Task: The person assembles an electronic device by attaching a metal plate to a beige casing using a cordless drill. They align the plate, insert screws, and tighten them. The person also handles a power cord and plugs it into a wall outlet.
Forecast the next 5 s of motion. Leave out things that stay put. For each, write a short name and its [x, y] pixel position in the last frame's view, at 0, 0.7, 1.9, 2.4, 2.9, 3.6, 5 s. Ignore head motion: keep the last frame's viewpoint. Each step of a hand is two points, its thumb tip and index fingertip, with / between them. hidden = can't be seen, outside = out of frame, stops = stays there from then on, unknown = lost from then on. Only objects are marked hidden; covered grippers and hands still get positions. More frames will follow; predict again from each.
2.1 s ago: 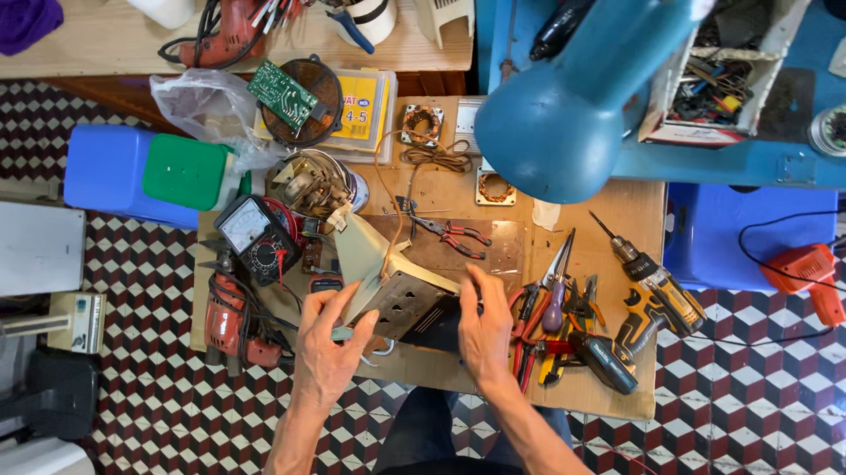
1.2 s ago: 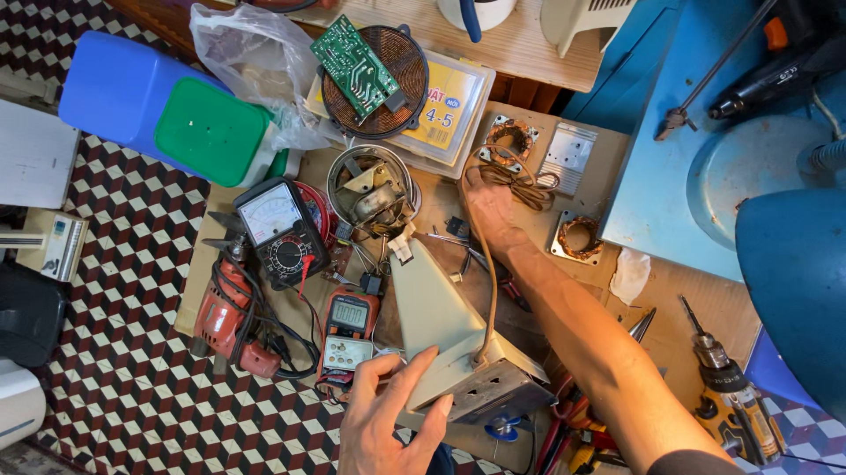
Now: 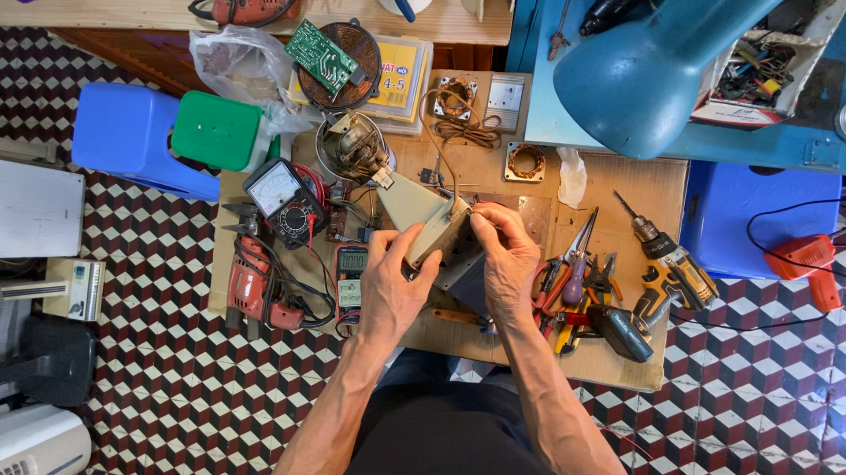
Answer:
beige fan casing: [418, 214] [409, 202] [404, 195] [396, 196] [396, 196] [415, 204] [400, 208]
dark metal base plate: [465, 264] [465, 274] [455, 279] [452, 278] [457, 279] [484, 277] [478, 278]
left hand: [438, 257]/[419, 226] [460, 235]/[442, 200] [465, 224]/[448, 193] stops
right hand: [478, 221]/[473, 215] [475, 218]/[475, 210] [474, 210]/[481, 203] [474, 206]/[482, 209] [476, 214]/[485, 205] [628, 250]/[635, 242] [614, 337]/[619, 322]

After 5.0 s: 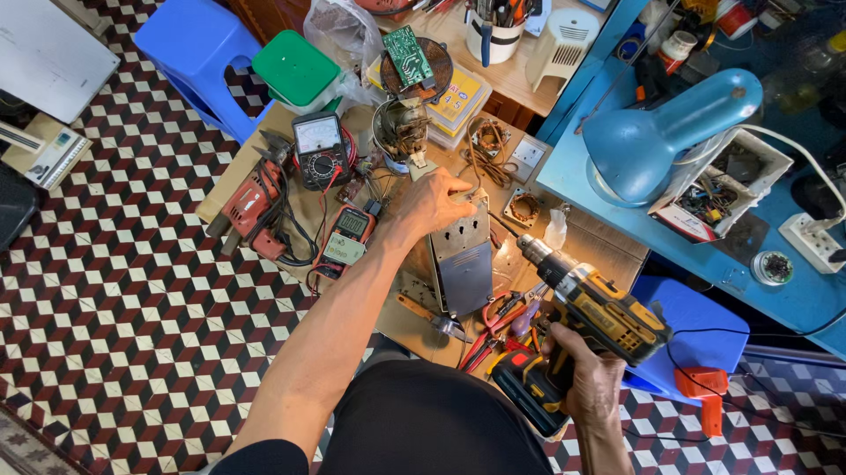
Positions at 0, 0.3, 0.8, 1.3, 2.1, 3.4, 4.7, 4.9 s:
beige fan casing: [428, 179] [428, 177] [429, 176] [428, 175] [428, 173] [430, 175] [447, 197] [448, 192]
yellow and black cordless drill: [598, 317] [591, 309] [588, 305] [592, 307] [589, 303] [600, 279] [609, 349] [615, 339]
left hand: [471, 211]/[464, 186] [474, 210]/[467, 186] [473, 212]/[470, 186] [473, 210]/[470, 187] [475, 209]/[471, 187] [472, 208]/[470, 186] [462, 262]/[439, 258] [462, 261]/[441, 255]
right hand: [554, 328]/[561, 319] [548, 322]/[554, 310] [545, 316]/[551, 300] [548, 319]/[552, 307] [543, 313]/[547, 300] [551, 296]/[552, 287] [570, 363]/[571, 358] [571, 357]/[568, 342]

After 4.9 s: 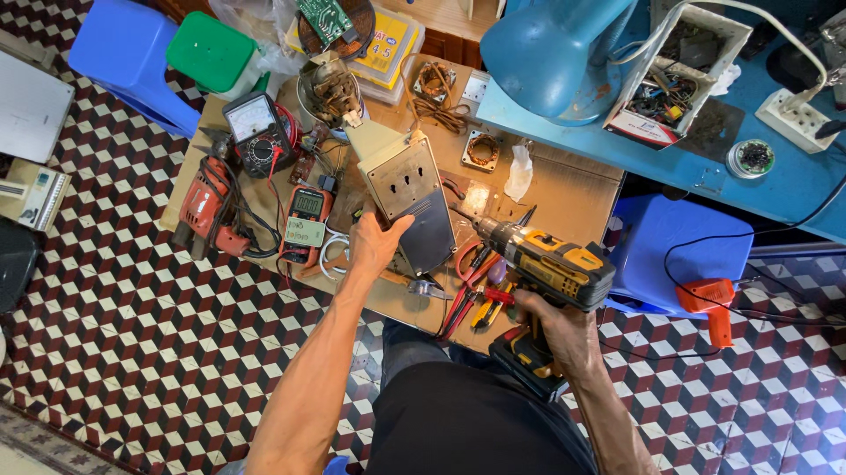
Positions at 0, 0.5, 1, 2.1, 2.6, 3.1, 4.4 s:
yellow and black cordless drill: [553, 270] [531, 255] [527, 255] [523, 253] [562, 250] [561, 250] [533, 222]
left hand: [411, 220]/[392, 218] [409, 222]/[387, 211] [399, 208]/[375, 191] [397, 209]/[376, 191] [401, 213]/[382, 206] [399, 211]/[374, 193] [401, 211]/[378, 199]
right hand: [522, 298]/[519, 283] [494, 277]/[499, 270] [489, 279]/[492, 271] [491, 280]/[492, 261] [521, 266]/[523, 254] [521, 257]/[522, 247] [494, 236]/[497, 221]

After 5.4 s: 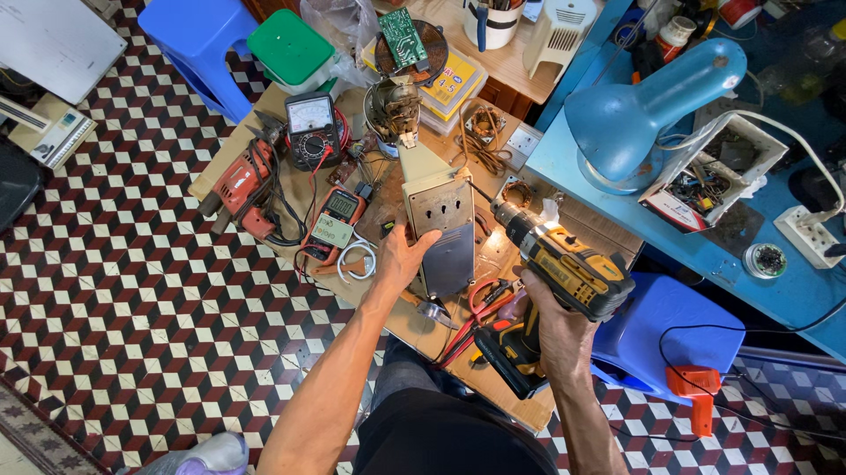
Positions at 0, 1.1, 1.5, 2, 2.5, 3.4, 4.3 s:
beige fan casing: [426, 169] [428, 169] [427, 164] [431, 160] [432, 160] [448, 152] [444, 143]
dark metal base plate: [446, 237] [449, 236] [452, 243] [455, 243] [455, 243] [465, 234] [457, 240]
yellow and black cordless drill: [568, 270] [580, 271] [583, 280] [582, 307] [567, 308] [564, 310] [558, 303]
left hand: [437, 232]/[419, 210] [443, 232]/[396, 184] [433, 218]/[454, 181] [467, 196]/[460, 179] [468, 185]/[476, 173] [484, 183]/[474, 175] [477, 196]/[476, 185]
right hand: [528, 278]/[534, 262] [539, 269]/[538, 263] [539, 278]/[538, 268] [544, 307]/[540, 296] [532, 305]/[530, 297] [561, 300]/[549, 297] [495, 215]/[470, 216]

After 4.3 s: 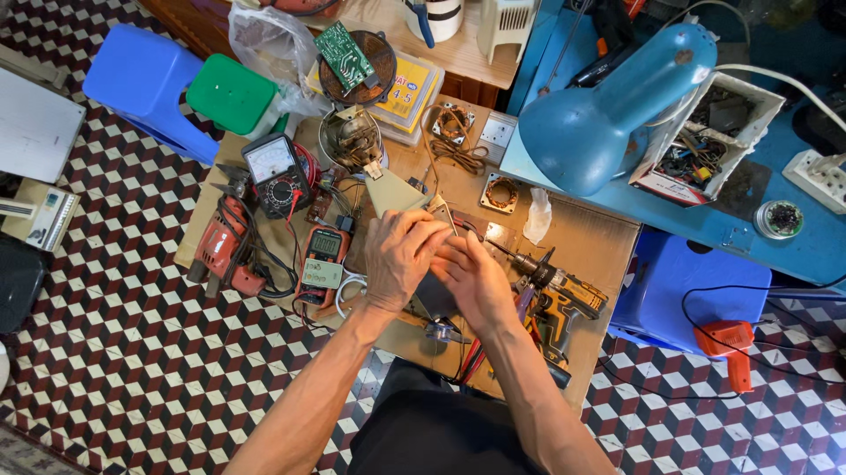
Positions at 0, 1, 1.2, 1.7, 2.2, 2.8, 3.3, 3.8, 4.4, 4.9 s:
beige fan casing: [395, 197] [397, 206] [428, 231] [428, 231] [428, 231] [428, 231] [418, 233] stops
dark metal base plate: [436, 288] [436, 263] [438, 272] [490, 301] [650, 305] [603, 250] stops
yellow and black cordless drill: [567, 300] [567, 300] [567, 300] [567, 300] [567, 300] [567, 300] [567, 300] [570, 305] [603, 332] [633, 391]
left hand: [447, 236]/[443, 224] [410, 264]/[394, 236] [407, 266]/[393, 257] [447, 277]/[444, 261] [592, 289]/[569, 260] [395, 272]/[390, 263] [423, 258]/[421, 236] [473, 314]/[474, 310] [496, 251]/[495, 248] [493, 293]/[491, 278]
right hand: [475, 238]/[451, 242] [466, 288]/[477, 276] [457, 297]/[472, 282] [527, 328]/[522, 323] [672, 302]/[677, 304] [579, 266]/[582, 263] [562, 326]/[577, 330] [548, 322]/[557, 319] [573, 351]/[586, 349] [591, 388]/[589, 373]

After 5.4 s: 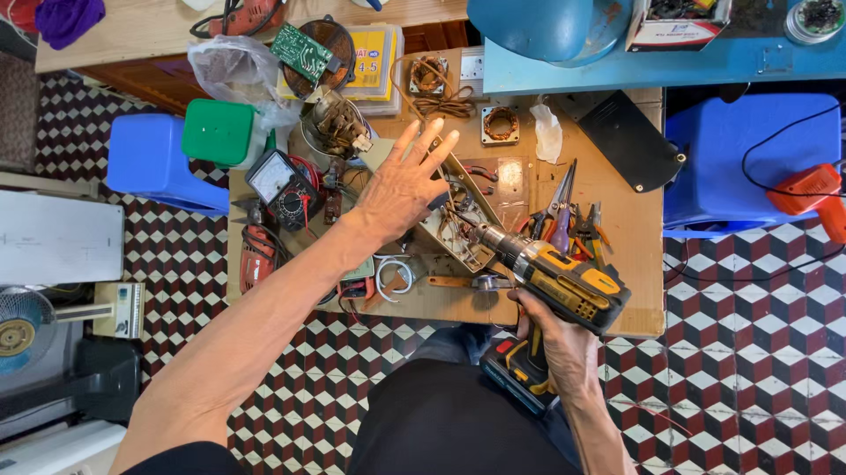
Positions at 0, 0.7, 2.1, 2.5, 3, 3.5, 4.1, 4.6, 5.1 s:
beige fan casing: [447, 208] [447, 207] [447, 207] [445, 206] [447, 205] [448, 207] [431, 188] stops
yellow and black cordless drill: [560, 286] [546, 286] [550, 278] [547, 276] [555, 279] [558, 280] [595, 300] [691, 266] [662, 198]
left hand: [424, 197]/[435, 192] [425, 211]/[443, 188] [426, 205]/[445, 188] [425, 211]/[437, 189] [424, 195]/[432, 183] [427, 187]/[426, 185] [458, 229]/[471, 200] [543, 207]/[539, 214] [515, 205]/[510, 203]
right hand: [522, 295]/[517, 292] [511, 296]/[512, 285] [516, 291]/[516, 277] [512, 284]/[513, 281] [520, 286]/[520, 280] [524, 285]/[523, 269] [564, 302]/[556, 287] [665, 264]/[656, 256] [649, 189]/[635, 192]

